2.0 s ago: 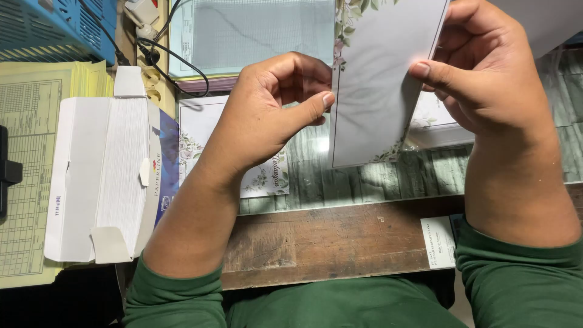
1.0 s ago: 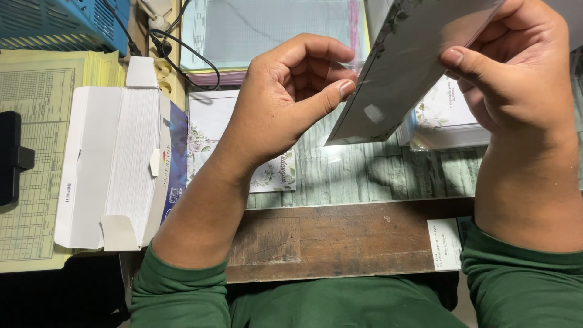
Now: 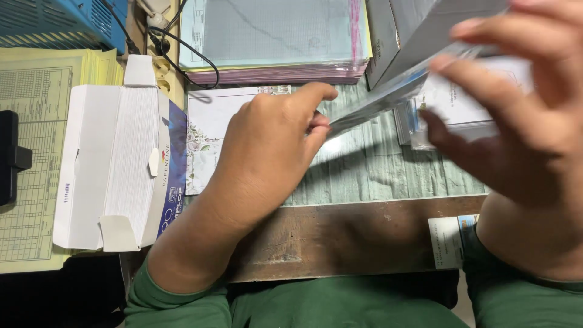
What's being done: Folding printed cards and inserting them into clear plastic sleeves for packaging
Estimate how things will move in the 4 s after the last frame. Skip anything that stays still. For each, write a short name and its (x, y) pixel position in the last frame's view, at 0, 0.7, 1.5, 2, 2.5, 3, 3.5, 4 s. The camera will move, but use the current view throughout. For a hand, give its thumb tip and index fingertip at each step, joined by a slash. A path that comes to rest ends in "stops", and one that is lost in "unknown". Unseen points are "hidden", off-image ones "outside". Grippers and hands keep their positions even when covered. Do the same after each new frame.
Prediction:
folded floral card in clear plastic sleeve: (401, 89) (477, 84) (478, 91) (480, 88) (477, 91) (469, 92) stops
floral invitation card with blue-cornered inside: (228, 138) (228, 138) (228, 138) (228, 138) (228, 138) (248, 152) (255, 143) (339, 149)
left hand: (317, 123)/(332, 96) (359, 129)/(343, 88) (308, 179)/(306, 157) (312, 180)/(313, 162) (307, 175)/(308, 159) (287, 208)/(285, 164) (300, 166)/(304, 156) (245, 149)/(254, 172)
right hand: (396, 123)/(403, 87) (546, 77)/(534, 79) (517, 122)/(496, 97) (468, 117)/(479, 78) (444, 118)/(462, 75) (362, 197)/(361, 177) (353, 173)/(346, 147) (394, 163)/(399, 137)

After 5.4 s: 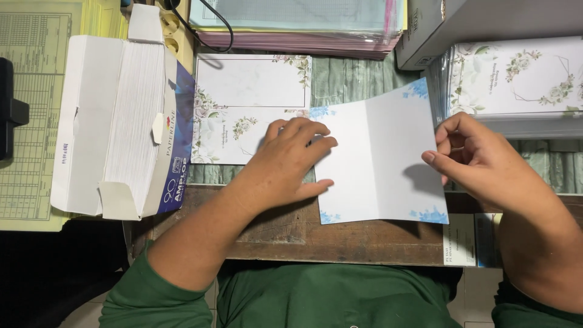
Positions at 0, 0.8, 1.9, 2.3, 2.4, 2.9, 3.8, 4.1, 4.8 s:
floral invitation card with blue-cornered inside: (375, 159) (371, 171) (369, 168) (368, 169) (368, 170) (369, 171) (370, 191) stops
left hand: (327, 184)/(332, 146) (357, 204)/(366, 171) (336, 175)/(337, 132) (336, 176)/(335, 138) (336, 176)/(335, 137) (338, 176)/(335, 137) (348, 155)/(348, 143) (347, 155)/(348, 148) (345, 154)/(349, 149)
right hand: (428, 156)/(438, 148) (382, 190)/(378, 154) (360, 213)/(342, 152) (360, 213)/(340, 155) (360, 213)/(340, 155) (359, 203)/(343, 148) (387, 156)/(410, 127) (394, 150)/(407, 128) (390, 156)/(410, 129)

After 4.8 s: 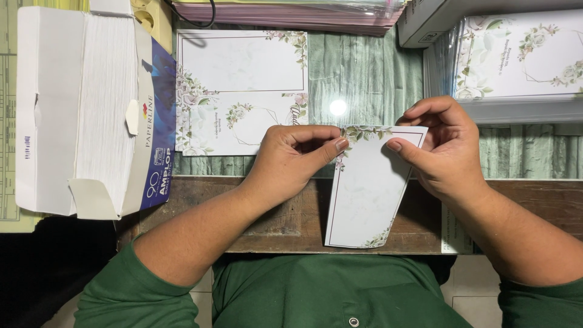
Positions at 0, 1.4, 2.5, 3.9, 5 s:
floral invitation card with blue-cornered inside: (371, 185) (362, 180) (361, 186) (361, 173) (358, 166)
left hand: (343, 144)/(347, 138) (335, 136)/(336, 129) (338, 140)/(338, 134) (331, 129)/(331, 124) (328, 121)/(326, 112)
right hand: (390, 144)/(413, 115) (404, 137)/(413, 119) (404, 136)/(410, 116) (396, 148)/(405, 114) (374, 159)/(378, 141)

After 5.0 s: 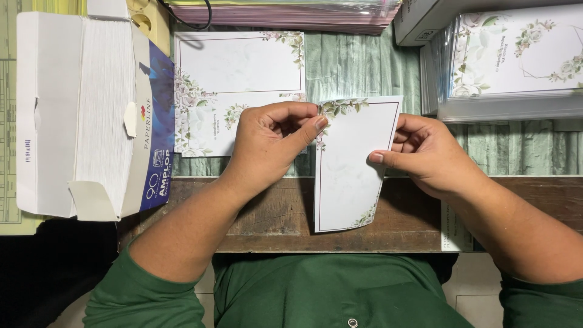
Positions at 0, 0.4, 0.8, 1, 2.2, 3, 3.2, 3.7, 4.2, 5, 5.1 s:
floral invitation card with blue-cornered inside: (354, 164) (355, 164) (358, 170) (354, 163) (349, 151) (348, 148) (348, 148) (348, 144) (345, 143) stops
left hand: (323, 120)/(321, 111) (322, 122)/(321, 114) (328, 126)/(327, 118) (323, 120)/(321, 113) (315, 109)/(311, 104) (312, 108)/(309, 103) (311, 107)/(309, 103) (310, 105)/(308, 100) (307, 104)/(304, 98) (302, 94)/(298, 89) (301, 94)/(298, 89)
right hand: (371, 158)/(375, 139) (392, 132)/(394, 133) (370, 155)/(373, 133) (371, 154)/(377, 139) (371, 157)/(369, 124) (382, 148)/(377, 121) (380, 150)/(374, 125) (369, 154)/(369, 134) (369, 156)/(366, 136) (375, 160)/(372, 128) (374, 162)/(372, 129)

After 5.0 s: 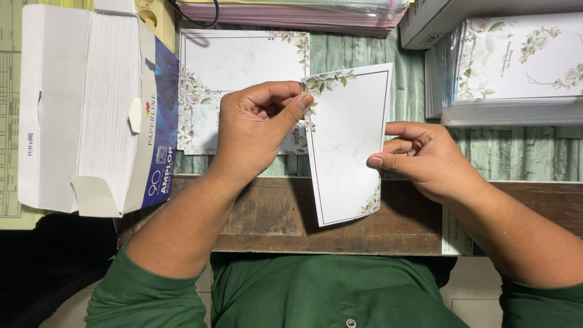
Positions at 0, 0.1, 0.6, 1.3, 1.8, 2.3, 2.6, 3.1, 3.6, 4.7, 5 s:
floral invitation card with blue-cornered inside: (347, 144) (347, 144) (341, 142) (337, 134) (325, 122) (336, 127) (334, 126) (346, 141) (346, 134) (373, 111) (376, 104)
left hand: (308, 94)/(305, 88) (307, 94)/(304, 88) (303, 88)/(299, 84) (297, 82)/(294, 79) (281, 79)/(277, 65) (292, 85)/(290, 75) (292, 85)/(289, 74) (311, 100)/(308, 86) (307, 97)/(303, 85) (335, 136)/(332, 124) (342, 142)/(334, 144)
right hand: (378, 162)/(376, 130) (377, 164)/(375, 131) (374, 168)/(369, 137) (373, 172)/(370, 138) (367, 187)/(361, 167) (371, 163)/(378, 179) (366, 165)/(373, 181) (362, 166)/(361, 161) (367, 159)/(371, 167) (383, 135)/(387, 138) (388, 131)/(396, 144)

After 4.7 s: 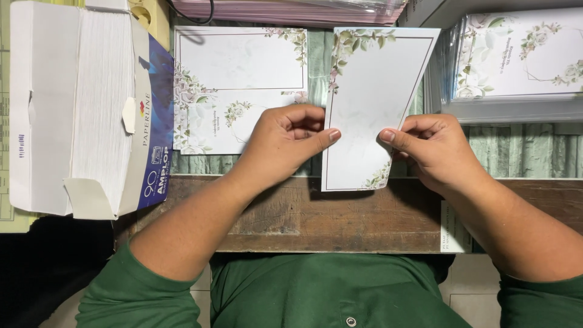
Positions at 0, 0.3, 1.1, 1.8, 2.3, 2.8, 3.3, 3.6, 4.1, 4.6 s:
floral invitation card with blue-cornered inside: (372, 109) (375, 102) (368, 91) (367, 90) (364, 87) (361, 84) (358, 81) (357, 80) stops
left hand: (334, 135)/(330, 122) (341, 140)/(332, 142) (334, 131)/(325, 137) (332, 130)/(324, 135) (330, 127)/(322, 132) (325, 127)/(322, 120) (322, 125)/(320, 120) (321, 123)/(319, 117) stops
right hand: (382, 133)/(386, 136) (387, 129)/(395, 142) (389, 136)/(396, 119) (385, 142)/(395, 119) (382, 145)/(393, 120) (380, 149)/(384, 127) (378, 150)/(381, 128) (376, 153)/(378, 127) (375, 152)/(379, 132) (377, 153)/(379, 126)

